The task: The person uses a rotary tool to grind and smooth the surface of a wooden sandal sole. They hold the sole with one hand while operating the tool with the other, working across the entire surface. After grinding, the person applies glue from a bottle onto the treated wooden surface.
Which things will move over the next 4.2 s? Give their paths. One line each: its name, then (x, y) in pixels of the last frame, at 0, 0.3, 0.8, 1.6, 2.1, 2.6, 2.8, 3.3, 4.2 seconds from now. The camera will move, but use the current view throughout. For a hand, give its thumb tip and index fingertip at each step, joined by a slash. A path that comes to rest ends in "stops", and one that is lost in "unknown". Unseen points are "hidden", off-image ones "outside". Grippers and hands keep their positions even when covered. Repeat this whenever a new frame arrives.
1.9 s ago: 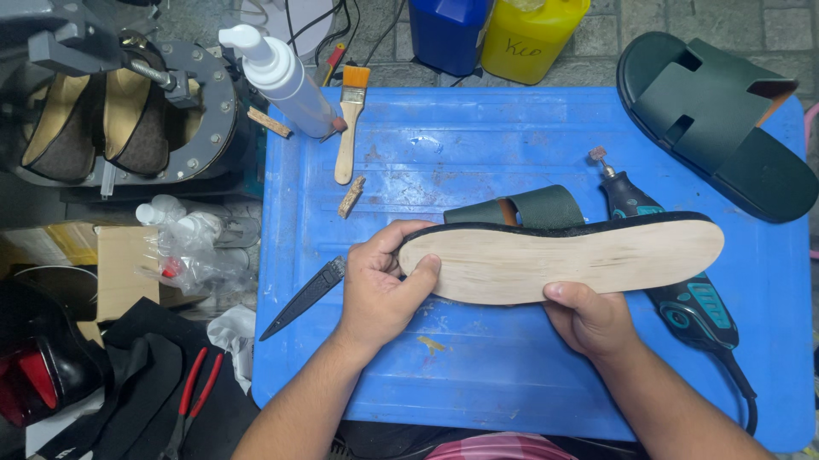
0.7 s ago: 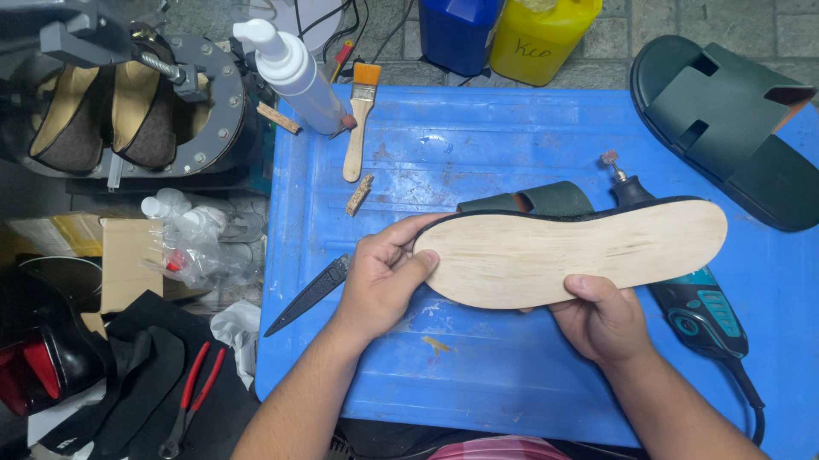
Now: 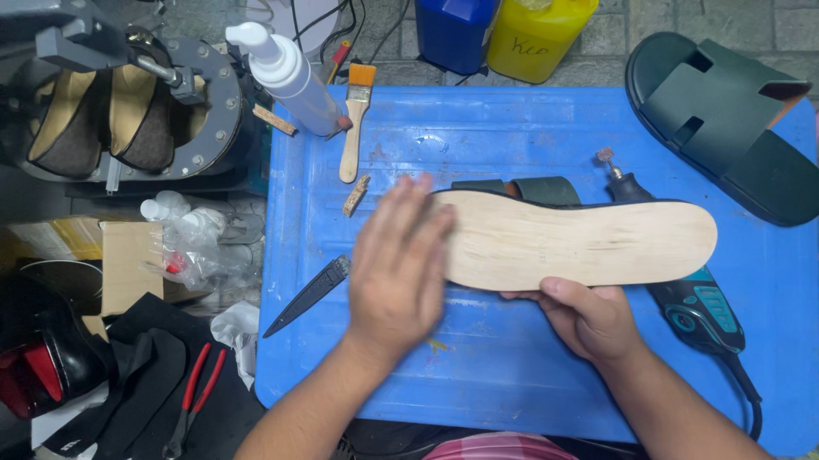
green sandal with pale wooden sole: (563, 243) (576, 234) (589, 224) (526, 229) (531, 226) (508, 233) (533, 222) (525, 233) (482, 239)
left hand: (440, 245)/(442, 206) (514, 290)/(460, 162) (519, 179)/(435, 106) (571, 145)/(524, 69) (511, 43)/outside (496, 71)/outside (499, 131)/(472, 50) (544, 319)/(451, 121) (453, 172)/(464, 170)
right hand: (551, 281)/(526, 239) (561, 279)/(541, 229) (573, 266)/(557, 214) (581, 248)/(495, 270) (603, 259)/(510, 265) (584, 265)/(493, 281) (584, 302)/(507, 273) (543, 341)/(525, 262) (542, 295)/(563, 251)

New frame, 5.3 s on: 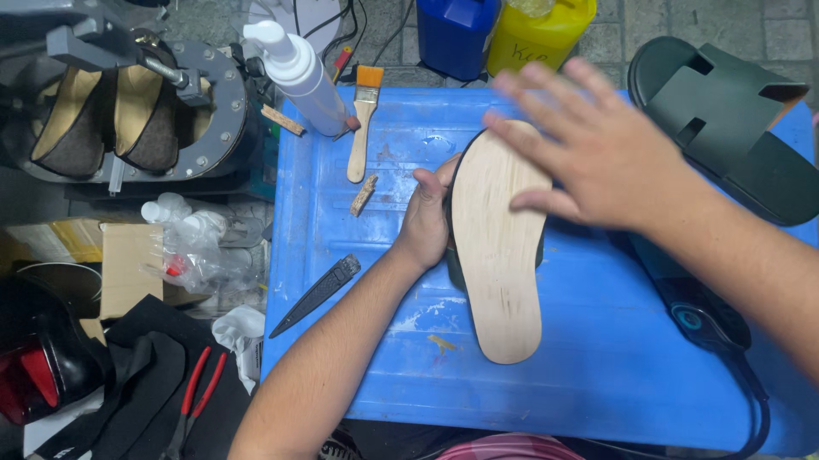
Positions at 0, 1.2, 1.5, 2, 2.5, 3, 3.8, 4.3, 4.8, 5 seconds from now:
green sandal with pale wooden sole: (499, 240) (483, 246) (500, 228) (503, 253) (550, 250) (479, 312) (490, 292) (494, 299) (532, 224) (532, 199)
left hand: (418, 173)/(493, 154) (488, 91)/(452, 100) (512, 73)/(489, 100) (582, 252)/(512, 167) (577, 428)/(572, 327) (560, 159)/(504, 169) (598, 373)/(550, 234) (501, 137)/(480, 120) (480, 380)/(484, 371) (486, 333)/(482, 297)
right hand: (513, 210)/(489, 122) (516, 315)/(556, 222) (535, 312)/(577, 211) (544, 284)/(544, 217) (589, 265)/(571, 212) (526, 300)/(532, 280) (536, 292)/(538, 269) (547, 280)/(545, 264) (575, 229)/(578, 214) (574, 222)/(580, 204)

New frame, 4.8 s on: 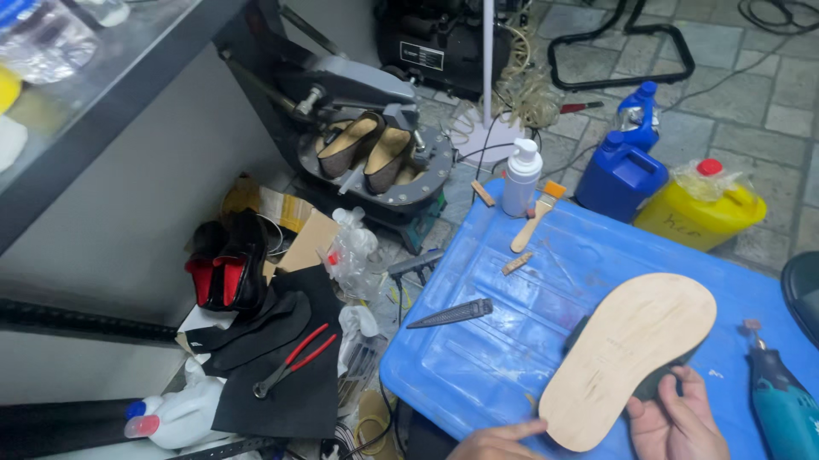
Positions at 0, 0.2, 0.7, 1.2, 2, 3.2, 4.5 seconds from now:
green sandal with pale wooden sole: (624, 358) (627, 339) (654, 351) (638, 368) (638, 370) (597, 372) (584, 361)
small clear glue bottle: hidden hidden hidden hidden outside (712, 416) (714, 348)
left hand: outside (562, 421)/(569, 388) (577, 354)/(585, 318) (248, 92)/(240, 104) outside (621, 323)/(616, 312) outside/(600, 392)
right hand: (667, 380)/(675, 367) (665, 378)/(676, 363) (669, 371)/(680, 361) (656, 366)/(675, 364) (660, 393)/(693, 399) (691, 431)/(714, 395) (701, 364)/(727, 332)

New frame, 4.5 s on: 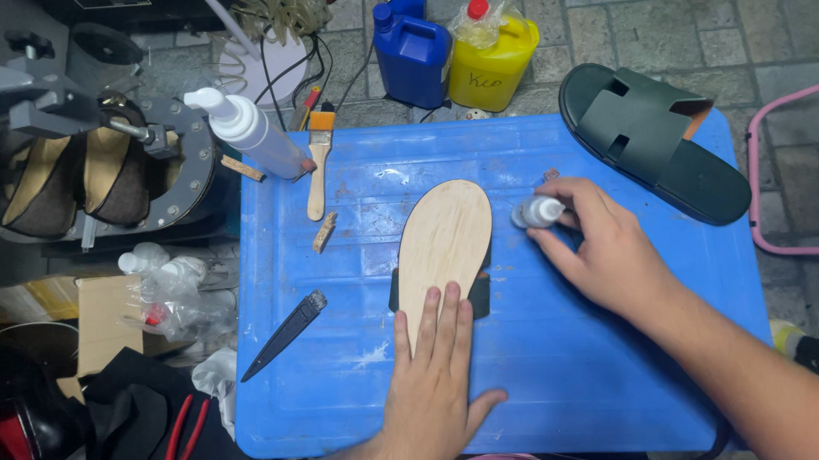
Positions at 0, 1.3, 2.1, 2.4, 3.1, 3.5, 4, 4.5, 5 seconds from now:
green sandal with pale wooden sole: (443, 281) (437, 287) (428, 321) (426, 290) (421, 298) (447, 290) (462, 270) (431, 284) (431, 310)
small clear glue bottle: (536, 213) (524, 199) (524, 199) (524, 199) (524, 199) (524, 199) (524, 199) (524, 199) (522, 228)
left hand: (507, 400)/(463, 307) (409, 215)/(430, 206) (357, 226)/(440, 217) (348, 205)/(421, 201) (351, 204)/(409, 212) (418, 287)/(387, 191) (424, 272)/(398, 208) (415, 242)/(412, 216) (419, 239)/(425, 233)

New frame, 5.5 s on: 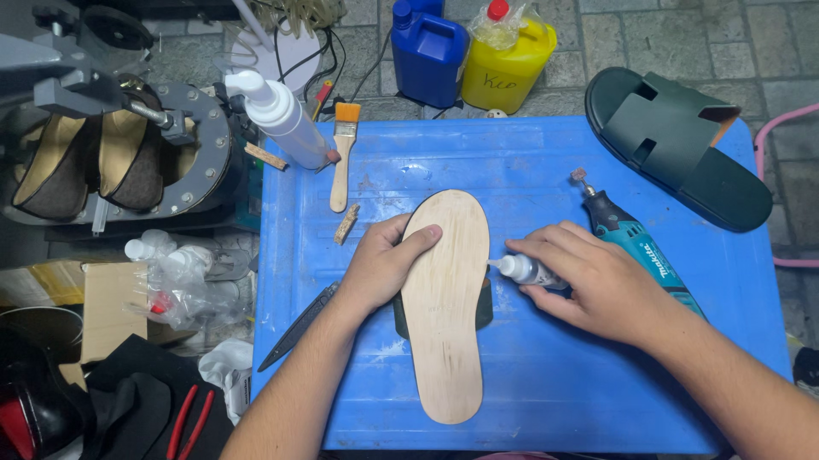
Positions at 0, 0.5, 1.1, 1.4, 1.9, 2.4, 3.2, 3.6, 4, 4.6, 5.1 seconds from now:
green sandal with pale wooden sole: (445, 304) (446, 304) (445, 304) (446, 305) (443, 305) (444, 302) (443, 295) (437, 283) (436, 283) (439, 276) (436, 283)
small clear glue bottle: (534, 271) (534, 262) (538, 265) (533, 286) (522, 299) (521, 313) (517, 324) (513, 327) (518, 349) (520, 344) (529, 326)
left hand: (436, 230)/(444, 230) (436, 229)/(443, 237) (435, 225)/(441, 236) (434, 218)/(439, 233) (422, 211)/(436, 221) (431, 214)/(436, 227) (426, 206)/(426, 223) (422, 198)/(422, 214) (422, 197)/(421, 213) (418, 195)/(408, 190) (408, 225)/(420, 183)
right hand: (528, 292)/(515, 246) (535, 285)/(533, 251) (538, 289)/(533, 254) (534, 302)/(527, 267) (527, 315)/(518, 280) (526, 332)/(513, 298) (526, 340)/(510, 309) (526, 337)/(508, 310) (528, 356)/(510, 333) (530, 353)/(511, 326) (536, 349)/(521, 310)

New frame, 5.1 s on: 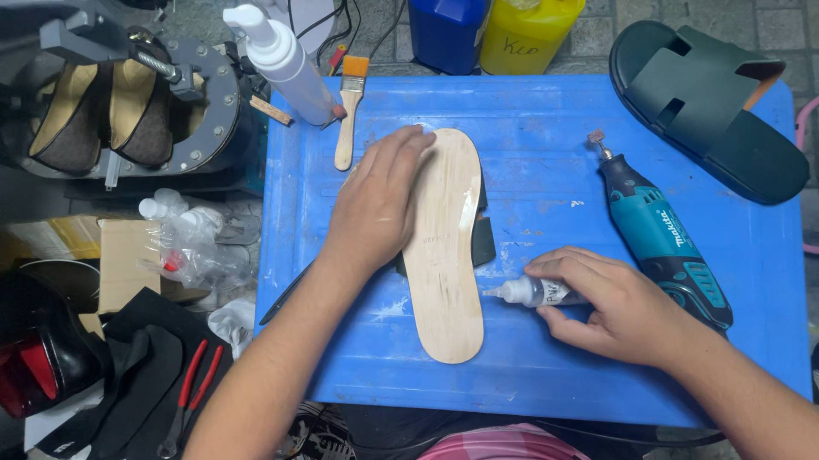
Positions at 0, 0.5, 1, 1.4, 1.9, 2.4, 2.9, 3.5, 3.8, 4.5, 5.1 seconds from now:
green sandal with pale wooden sole: (444, 244) (449, 244) (448, 244) (451, 245) (448, 243) (447, 240) (447, 240) (450, 235) (454, 234) (454, 229) (458, 224)
small clear glue bottle: (540, 293) (531, 299) (546, 302) (555, 272) (564, 279) (577, 272) (568, 257) (612, 285) (620, 292) (622, 288) (635, 277)
left hand: (417, 183)/(430, 136) (443, 253)/(498, 231) (451, 247)/(486, 230) (422, 262)/(484, 221) (411, 274)/(482, 231) (412, 289)/(479, 224) (413, 291)/(482, 222) (433, 294)/(485, 203) (443, 297)/(483, 199) (450, 293)/(478, 191) (459, 292)/(478, 184)
right hand: (545, 316)/(533, 276) (540, 318)/(519, 285) (554, 320)/(535, 286) (569, 286)/(546, 258) (581, 294)/(553, 266) (594, 290)/(568, 260) (583, 273)/(557, 243) (616, 302)/(606, 266) (619, 305)/(613, 269) (619, 307)/(620, 267) (617, 298)/(632, 255)

